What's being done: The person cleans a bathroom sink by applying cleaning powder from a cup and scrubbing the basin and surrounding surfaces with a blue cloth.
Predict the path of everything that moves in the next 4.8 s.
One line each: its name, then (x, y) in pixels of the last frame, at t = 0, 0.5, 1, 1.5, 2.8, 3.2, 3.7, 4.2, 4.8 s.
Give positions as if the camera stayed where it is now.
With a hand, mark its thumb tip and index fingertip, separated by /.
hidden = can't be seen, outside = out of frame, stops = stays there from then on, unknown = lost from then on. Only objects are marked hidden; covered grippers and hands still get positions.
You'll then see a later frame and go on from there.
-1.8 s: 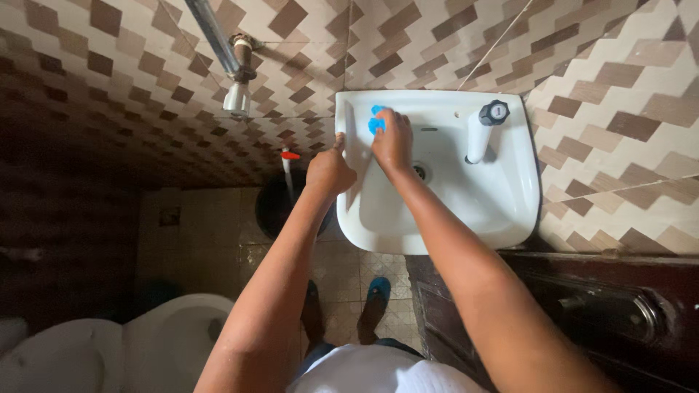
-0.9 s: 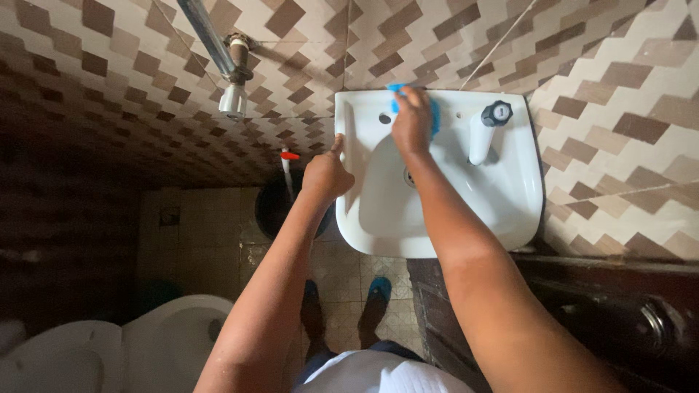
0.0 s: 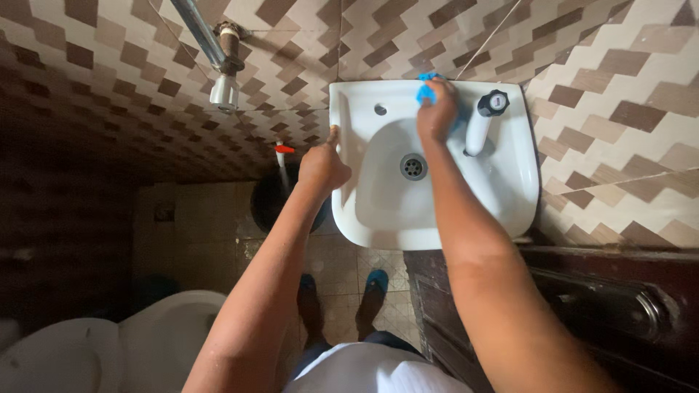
blue cloth: (433, 94) (384, 109) (381, 109) (381, 125) (380, 130) (380, 116) (353, 156) (352, 145) (364, 133)
right hand: (424, 99)/(426, 83) (391, 120)/(380, 108) (384, 115)/(386, 103) (382, 105)/(377, 100) (383, 107)/(383, 86) (377, 115)/(376, 106) (352, 168)/(350, 160) (358, 157)/(353, 144) (371, 142)/(362, 133)

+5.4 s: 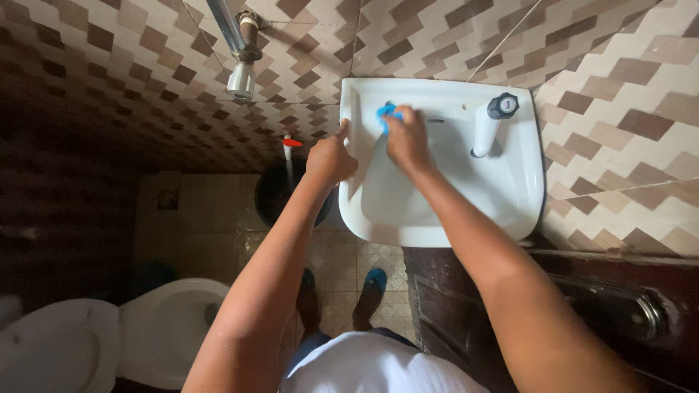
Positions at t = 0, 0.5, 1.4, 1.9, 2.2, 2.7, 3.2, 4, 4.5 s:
blue cloth: (389, 117) (384, 126) (361, 133) (360, 100) (360, 118) (441, 101) (454, 111) (405, 115) (411, 109)
right hand: (390, 131)/(379, 119) (385, 140)/(375, 131) (360, 147)/(355, 136) (363, 114)/(358, 98) (358, 138)/(356, 120) (428, 116)/(430, 102) (446, 129)/(445, 108) (411, 130)/(412, 113) (418, 126)/(419, 106)

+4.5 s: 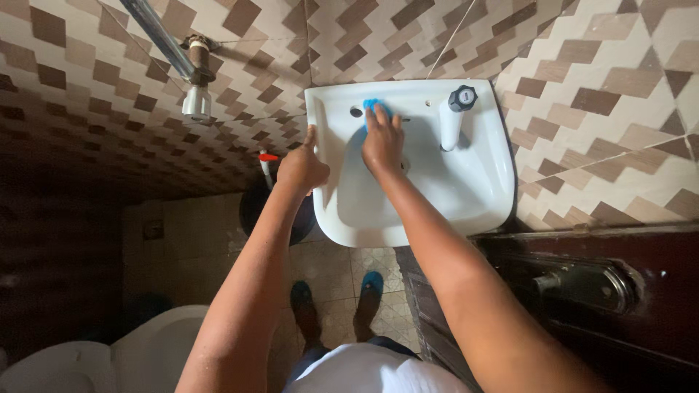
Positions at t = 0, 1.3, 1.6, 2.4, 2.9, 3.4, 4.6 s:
blue cloth: (375, 111) (382, 103) (373, 102) (328, 129) (341, 116) (337, 131) (330, 125)
left hand: (316, 175)/(308, 124) (315, 171)/(306, 122) (315, 175)/(305, 124) (315, 180)/(275, 143) (321, 181)/(300, 162) (319, 177)/(306, 165) (319, 176)/(311, 162)
right hand: (383, 127)/(382, 108) (379, 102)/(378, 88) (365, 110)/(362, 87) (308, 139)/(298, 137) (321, 126)/(317, 105) (340, 143)/(333, 136) (333, 146)/(322, 131)

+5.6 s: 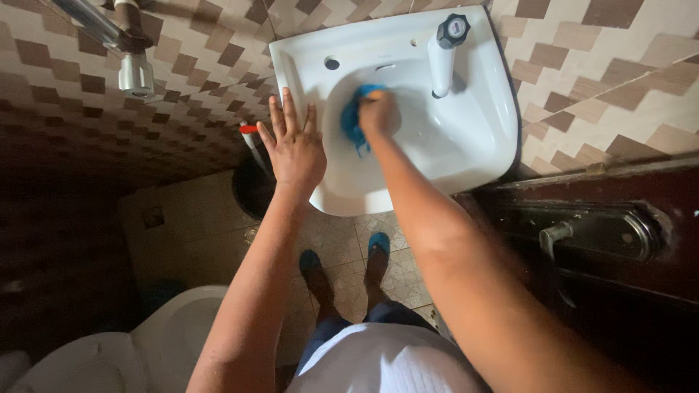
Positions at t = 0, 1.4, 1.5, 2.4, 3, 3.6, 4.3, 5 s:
blue cloth: (359, 115) (395, 132) (396, 128) (397, 110) (384, 145) (381, 118) (370, 133) (388, 115)
left hand: (317, 133)/(310, 104) (320, 133)/(326, 103) stops
right hand: (363, 100)/(366, 101) (382, 161)/(379, 130) (380, 155)/(379, 129) (393, 132)/(390, 121) (370, 175)/(384, 147) (378, 136)/(380, 129) (368, 158)/(368, 138) (382, 137)/(383, 133)

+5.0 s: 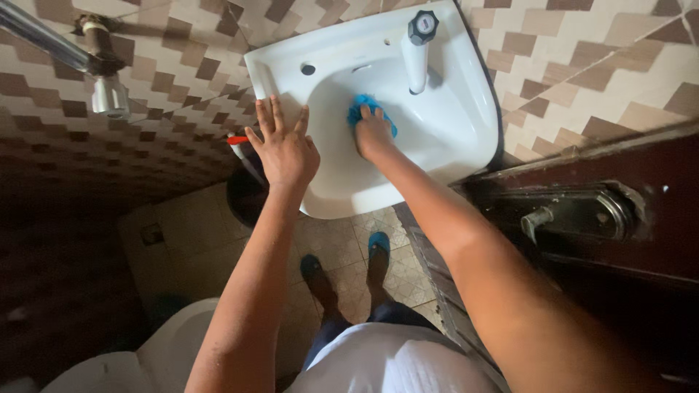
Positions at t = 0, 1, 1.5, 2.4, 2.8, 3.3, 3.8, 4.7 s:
blue cloth: (370, 115) (336, 148) (336, 160) stops
red tap handle: (237, 140) (237, 140) (237, 140) (237, 140) (237, 140) (238, 153) (225, 154) (226, 151)
left hand: (302, 140)/(303, 108) (302, 140)/(301, 107) (279, 201)/(254, 172) (168, 327)/(158, 306) (200, 261)/(194, 245) (218, 233)/(212, 222) (215, 235)/(209, 224) (187, 236)/(184, 211)
right hand: (367, 137)/(368, 133) (343, 139)/(340, 140) (356, 153)/(350, 146) (261, 221)/(258, 223) (257, 199)/(261, 201) (235, 163)/(248, 152) (215, 161)/(231, 169) (266, 176)/(239, 187)

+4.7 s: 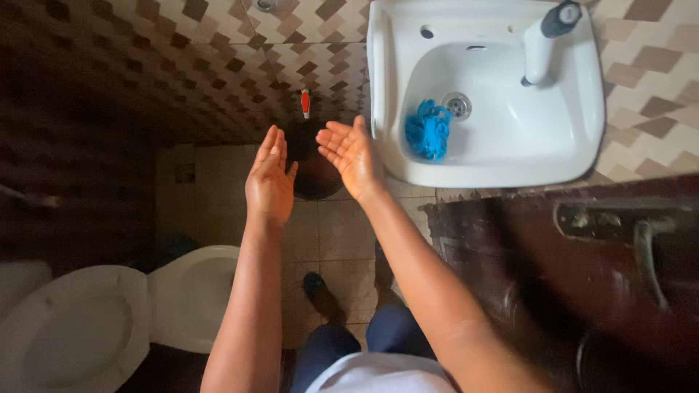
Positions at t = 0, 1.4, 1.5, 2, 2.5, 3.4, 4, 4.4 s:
blue cloth: (428, 130) (391, 85) (387, 58) (353, 64) (349, 34) (355, 59) (352, 59) (349, 18)
left hand: (273, 149)/(272, 127) (342, 95)/(345, 82) (341, 95)/(343, 81) (357, 81)/(346, 66) (361, 49)/(354, 40) (362, 67)/(356, 61) (357, 72)/(357, 63) (356, 28)/(359, 30)
right hand: (363, 118)/(327, 123) (379, 110)/(380, 89) (375, 89)/(376, 67) (342, 106)/(343, 66) (378, 125)/(383, 92) (386, 96)/(389, 73) stops

